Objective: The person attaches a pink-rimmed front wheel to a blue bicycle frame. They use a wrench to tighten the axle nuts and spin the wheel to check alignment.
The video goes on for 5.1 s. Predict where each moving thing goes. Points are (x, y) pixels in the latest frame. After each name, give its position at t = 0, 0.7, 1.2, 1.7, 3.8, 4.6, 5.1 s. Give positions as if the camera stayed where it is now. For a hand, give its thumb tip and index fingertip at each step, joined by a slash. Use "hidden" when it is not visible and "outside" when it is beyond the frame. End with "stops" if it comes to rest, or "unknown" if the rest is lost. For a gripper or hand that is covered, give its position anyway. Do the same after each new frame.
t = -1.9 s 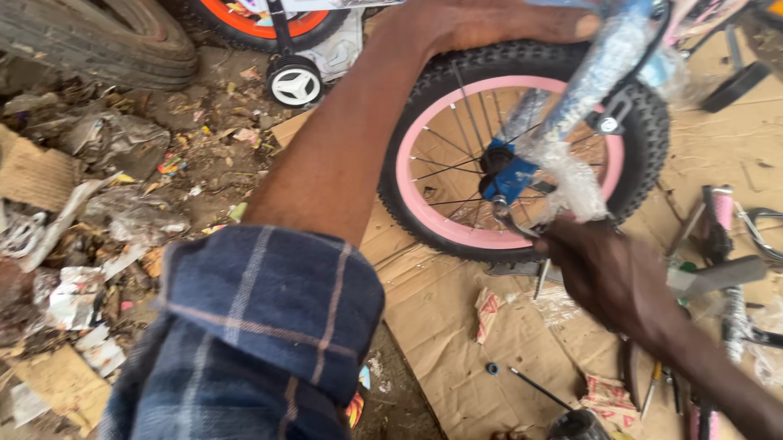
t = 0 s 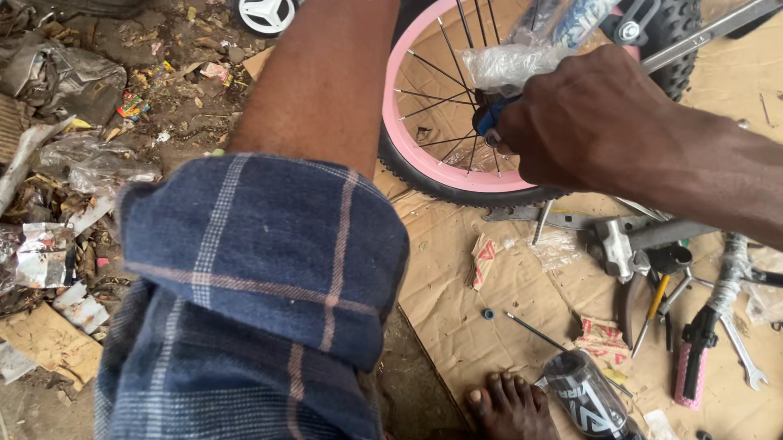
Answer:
child's bicycle with pink-rimmed front wheel: hidden hidden hidden (517, 86) (586, 88) (562, 75) (595, 61)
long silver offset ring wrench: (648, 64) (480, 211) (651, 145) (562, 227) (519, 270) stops
right hand: (539, 131)/(549, 142) (484, 159)/(473, 198) (526, 163)/(544, 171) (505, 162)/(508, 198) (767, 132)/(738, 128) outside/(743, 86) outside

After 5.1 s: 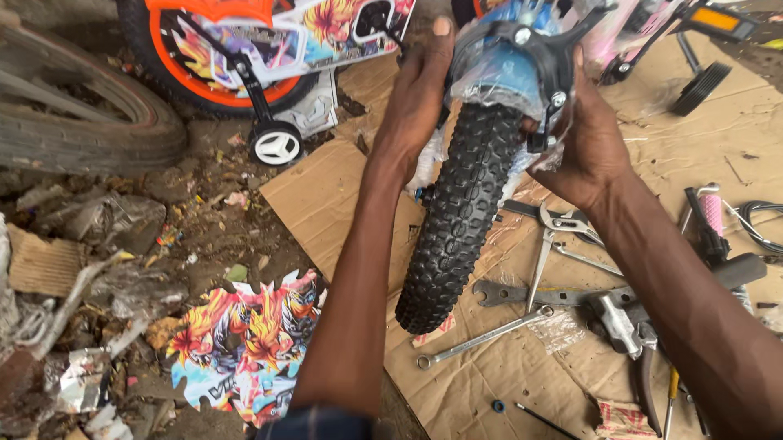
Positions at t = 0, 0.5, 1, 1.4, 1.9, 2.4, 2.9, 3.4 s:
child's bicycle with pink-rimmed front wheel: (471, 171) (429, 189) (440, 193) (422, 193) (431, 191) (438, 186) (426, 187) (433, 189)
black-handled hammer: (655, 312) (655, 312) (655, 312) (655, 312) (642, 325) (499, 334) (480, 302) (503, 400)
left hand: (444, 32)/(457, 49) (462, 165)/(421, 24) (453, 126)/(414, 42) (439, 133)/(422, 27) (446, 106)/(448, 59) (447, 95)/(462, 46) (444, 84)/(454, 49) (460, 83)/(453, 89)
right hand: (578, 52)/(527, 60) (526, 81)/(501, 77) (504, 66)/(480, 80) (521, 149)/(527, 129) (663, 333)/(637, 307) (527, 362)/(517, 331) (501, 326)/(489, 301) (457, 350)/(442, 329)

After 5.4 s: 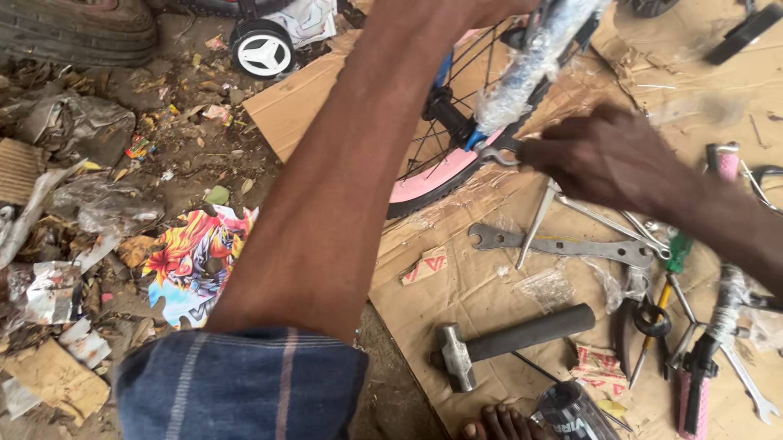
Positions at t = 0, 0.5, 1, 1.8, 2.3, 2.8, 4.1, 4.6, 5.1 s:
child's bicycle with pink-rimmed front wheel: hidden hidden (458, 103) (460, 103) (455, 110) (450, 117) (457, 108) (443, 95) (433, 107)
long silver offset ring wrench: (587, 165) (570, 63) (510, 175) (532, 81) (541, 98) (512, 173) (522, 103) (508, 237) (424, 242)
right hand: (535, 160)/(520, 157) (524, 140)/(561, 123) (503, 176)/(508, 193) (547, 129)/(551, 88) (573, 131)/(615, 85) (502, 185)/(502, 182) (510, 137)/(555, 100) (517, 226)/(529, 206) outside

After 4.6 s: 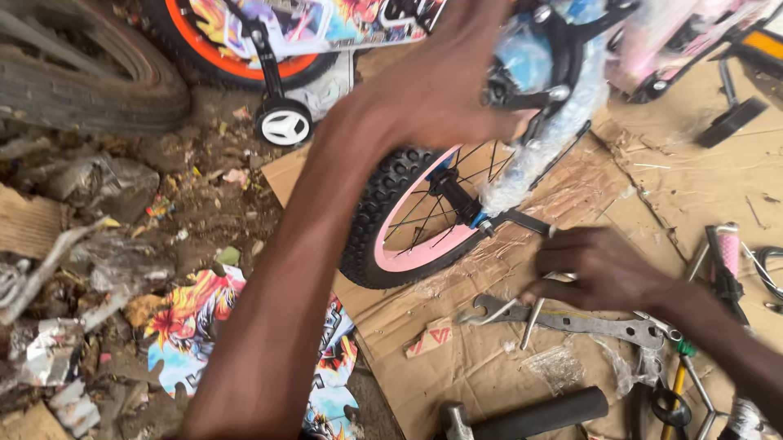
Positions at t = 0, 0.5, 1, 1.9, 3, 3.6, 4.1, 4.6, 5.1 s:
child's bicycle with pink-rimmed front wheel: (459, 177) (453, 187) (530, 204) (544, 160) (492, 202) (498, 185) (491, 176) (490, 182) (511, 204)
long silver offset ring wrench: (520, 299) (446, 304) (446, 304) (446, 304) (376, 226) (387, 271) (392, 215) (387, 205) (406, 201)
left hand: (500, 100)/(481, 52) (457, 166)/(428, 142) (643, 246)/(556, 219) (606, 191)/(536, 184) (386, 192)/(398, 189) (416, 183)/(411, 198) (414, 191)/(401, 191) (397, 197)/(388, 183) (413, 187)/(403, 176)
right hand: (525, 287)/(535, 268) (579, 91)/(560, 87) (639, 111)/(594, 106) (532, 321)/(512, 307) (602, 121)/(551, 120) (589, 128)/(536, 139) (546, 93)/(505, 93) (554, 110)/(521, 112) (543, 117)/(517, 120)

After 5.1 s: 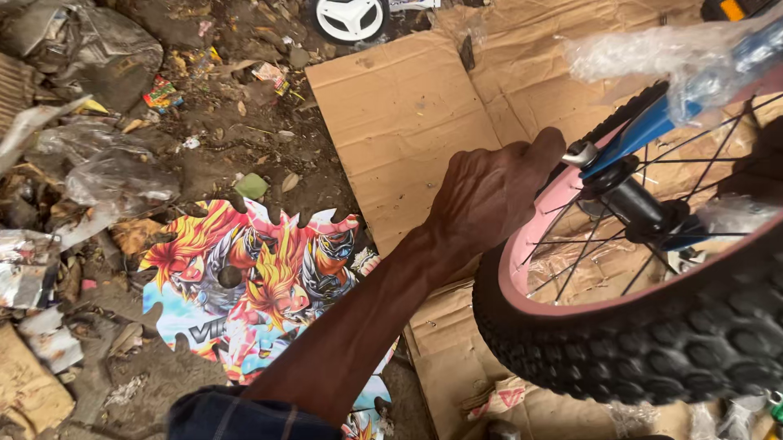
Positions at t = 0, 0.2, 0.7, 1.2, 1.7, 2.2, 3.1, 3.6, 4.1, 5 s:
child's bicycle with pink-rimmed front wheel: (655, 220) (648, 189) (678, 171) (678, 171) (655, 182) (482, 205) (537, 201) (526, 186) stops
long silver offset ring wrench: (526, 189) (508, 171) (433, 197) (616, 353) (602, 405) stops
black-handled hammer: (548, 430) (548, 430) (548, 430) (548, 430) (548, 430) outside (570, 247) (585, 273) stops
left hand: (547, 175)/(536, 156) (547, 172)/(537, 137) (474, 128)/(460, 119) unknown
right hand: (767, 113)/(718, 107) (761, 104)/(714, 100) outside/(755, 231) outside/(643, 421) (754, 380)/(766, 357) outside (580, 314)/(598, 257) (562, 428)/(553, 411) outside outside

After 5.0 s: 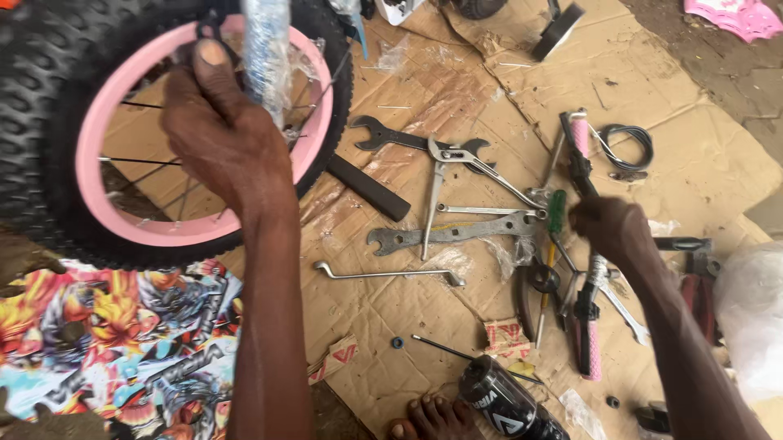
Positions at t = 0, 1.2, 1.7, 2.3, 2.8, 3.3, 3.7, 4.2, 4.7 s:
Y-shaped socket wrench: (576, 274) (341, 207) (159, 156) (142, 145) (161, 136) (176, 164) (58, 128) (152, 126) (155, 142)
left hand: (204, 52)/(232, 93) (132, 62)/(213, 53) (136, 63)/(218, 59) (133, 67)/(226, 61) (153, 71)/(213, 49) (133, 59)/(216, 44) (146, 58)/(221, 43) (139, 53)/(218, 46) (151, 55)/(216, 41)
right hand: (578, 220)/(574, 217) (374, 161)/(374, 163) (253, 134)/(264, 110) (241, 114)/(191, 67) (277, 147)/(201, 71) (288, 207)/(290, 176) (291, 128)/(199, 79) (303, 134)/(237, 78) (253, 128)/(248, 91)

